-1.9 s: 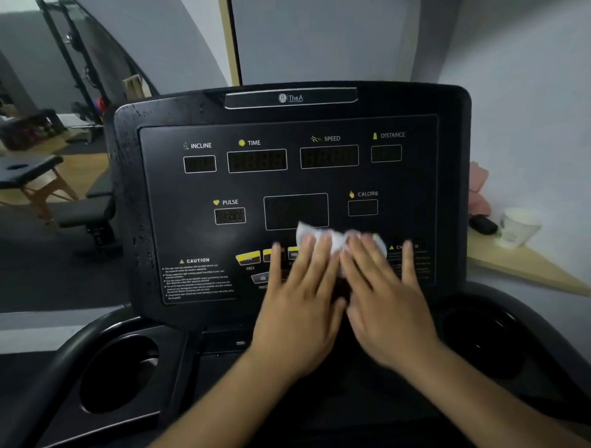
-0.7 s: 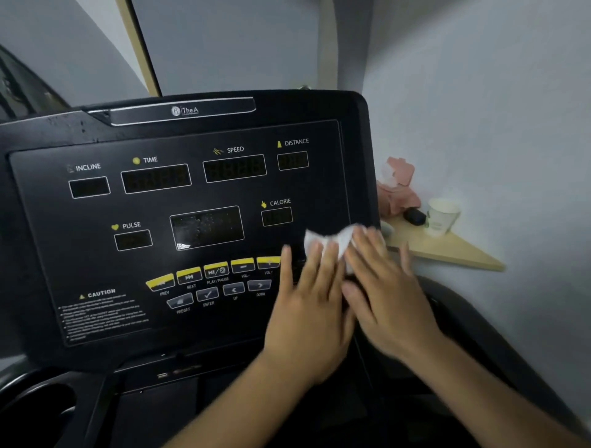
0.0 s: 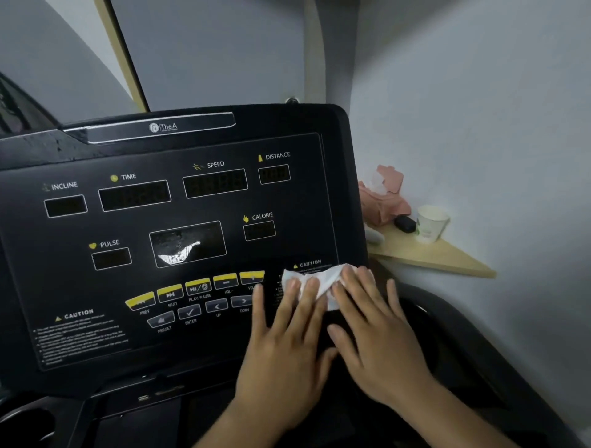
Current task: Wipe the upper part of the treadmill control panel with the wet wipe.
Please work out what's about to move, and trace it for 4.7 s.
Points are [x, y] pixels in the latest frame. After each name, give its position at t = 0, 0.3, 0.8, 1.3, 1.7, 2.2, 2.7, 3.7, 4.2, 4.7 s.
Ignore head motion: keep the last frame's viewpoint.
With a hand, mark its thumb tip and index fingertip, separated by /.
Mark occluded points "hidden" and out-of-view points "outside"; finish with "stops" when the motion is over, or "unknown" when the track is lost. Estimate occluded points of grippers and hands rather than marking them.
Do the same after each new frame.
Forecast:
white wet wipe: [326, 284] [299, 191] [252, 195] [225, 305] [147, 198] [52, 218] [68, 360] [62, 375] [124, 366] [185, 349]
left hand: [331, 345]/[318, 299] [304, 238]/[296, 199] [256, 244]/[246, 205] [216, 367]/[213, 319] [151, 253]/[143, 211] [52, 269]/[51, 227] [57, 413]/[59, 364] [55, 432]/[65, 381] [109, 415]/[112, 364] [179, 411]/[177, 354]
right hand: [334, 320]/[335, 284] [304, 221]/[311, 187] [257, 233]/[266, 195] [231, 349]/[240, 302] [153, 239]/[169, 191] [56, 264]/[79, 208] [82, 431]/[87, 365] [79, 437]/[75, 379] [118, 418]/[149, 356] [191, 399]/[215, 348]

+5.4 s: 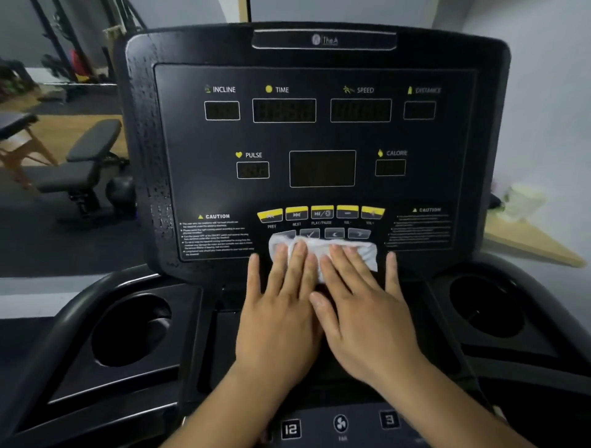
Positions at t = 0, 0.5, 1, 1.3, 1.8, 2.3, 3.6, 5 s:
white wet wipe: [322, 255] [314, 268] [305, 251] [295, 85] [310, 168] [297, 266] [423, 262] [436, 162]
left hand: [316, 303]/[305, 260] [308, 320]/[298, 278] [305, 310]/[293, 264] [302, 139]/[284, 89] [317, 223]/[295, 174] [296, 322]/[280, 277] [427, 310]/[414, 264] [439, 216]/[423, 169]
right hand: [316, 289]/[325, 261] [310, 312]/[319, 280] [307, 301]/[311, 268] [304, 126]/[299, 84] [315, 210]/[311, 170] [299, 311]/[301, 275] [427, 305]/[424, 267] [438, 210]/[433, 168]

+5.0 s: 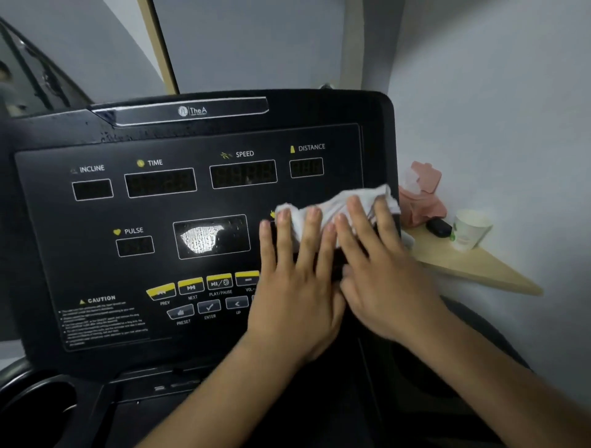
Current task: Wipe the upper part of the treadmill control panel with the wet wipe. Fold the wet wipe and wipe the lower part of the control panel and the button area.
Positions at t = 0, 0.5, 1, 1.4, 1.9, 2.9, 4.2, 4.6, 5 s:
white wet wipe: [336, 216] [339, 175] [346, 322] [270, 373] [125, 396] [90, 422] outside [130, 426] [130, 425]
left hand: [341, 276]/[325, 224] [338, 219]/[328, 165] [330, 362]/[338, 344] [258, 350]/[259, 343] [99, 409]/[87, 384] [59, 401]/[39, 421] [79, 446]/outside outside/[146, 434] outside/[139, 440]
right hand: [343, 267]/[341, 219] [347, 200]/[345, 162] [358, 355]/[349, 342] [291, 349]/[281, 348] [174, 330]/[164, 354] [133, 410]/[137, 404] [152, 443]/[154, 441] outside/[138, 428] outside/[138, 436]

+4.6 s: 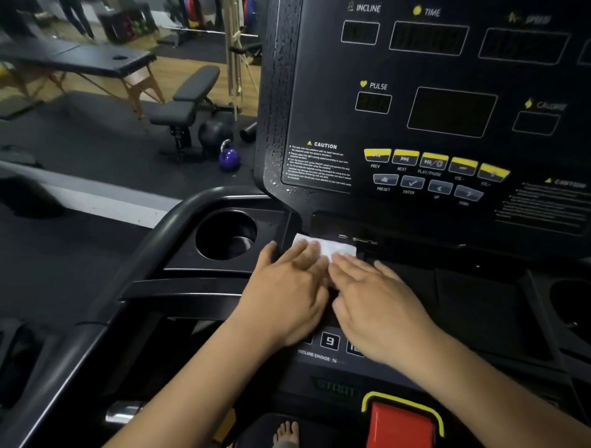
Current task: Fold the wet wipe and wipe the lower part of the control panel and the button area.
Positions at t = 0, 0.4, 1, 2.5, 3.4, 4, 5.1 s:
white wet wipe: [325, 252] [328, 251] [324, 277] [326, 284] [316, 245] [319, 284] [335, 282]
left hand: [322, 281]/[322, 266] [318, 280]/[316, 269] [324, 296]/[330, 279] [332, 313]/[328, 290] [314, 277]/[306, 258] [316, 322]/[306, 302] [339, 314]/[329, 276]
right hand: [335, 287]/[323, 258] [337, 279]/[323, 264] [328, 308]/[330, 311] [333, 305]/[321, 286] [313, 263]/[313, 247] [317, 308]/[318, 283] [330, 310]/[329, 287]

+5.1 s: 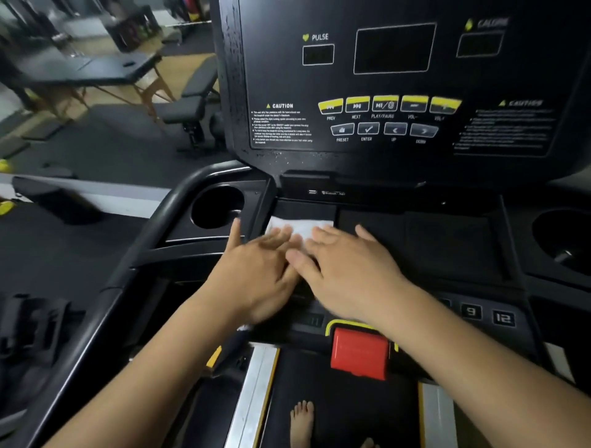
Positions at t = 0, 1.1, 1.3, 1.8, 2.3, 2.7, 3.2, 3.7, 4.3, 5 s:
white wet wipe: [301, 231] [293, 222] [295, 213] [299, 212] [292, 236] [291, 229] [291, 230] [327, 239] [422, 250] [455, 226]
left hand: [299, 255]/[301, 228] [292, 241]/[301, 228] [296, 233]/[303, 218] [298, 231]/[305, 216] [292, 250]/[301, 252] [291, 261]/[301, 230] [303, 252]/[318, 231] [335, 267]/[339, 256] [438, 294]/[428, 258] [466, 284]/[472, 235]
right hand: [291, 252]/[301, 239] [282, 236]/[301, 240] [287, 227]/[300, 224] [288, 226]/[306, 227] [281, 244]/[303, 255] [285, 253]/[298, 235] [289, 246]/[300, 244] [319, 251]/[328, 248] [429, 264]/[420, 261] [438, 232]/[437, 254]

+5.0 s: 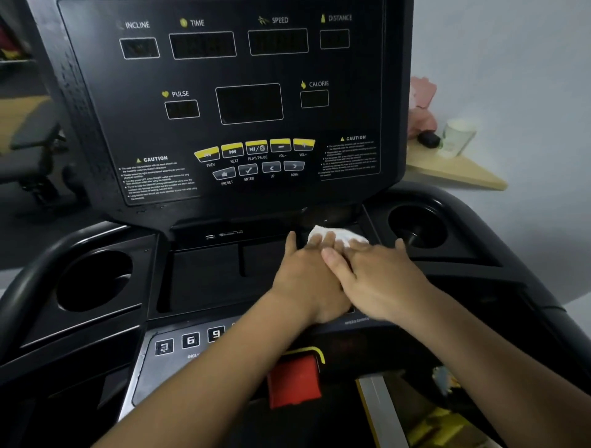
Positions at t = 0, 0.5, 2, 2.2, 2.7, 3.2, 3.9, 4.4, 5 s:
white wet wipe: [338, 238] [344, 257] [338, 252] [336, 230] [348, 230] [351, 247] [215, 333] [154, 369] [133, 339]
left hand: [359, 283]/[352, 242] [376, 309]/[367, 255] [370, 300]/[357, 251] [374, 274]/[362, 230] [379, 276]/[368, 229] [391, 292]/[376, 250] [210, 376]/[219, 353] [138, 408]/[141, 372] [119, 355]/[147, 341]
right hand: [327, 248]/[333, 265] [343, 278]/[343, 264] [339, 265]/[335, 261] [337, 237]/[329, 236] [338, 240]/[342, 234] [357, 258]/[344, 250] [202, 381]/[235, 336] outside/[174, 373] [135, 395]/[149, 335]

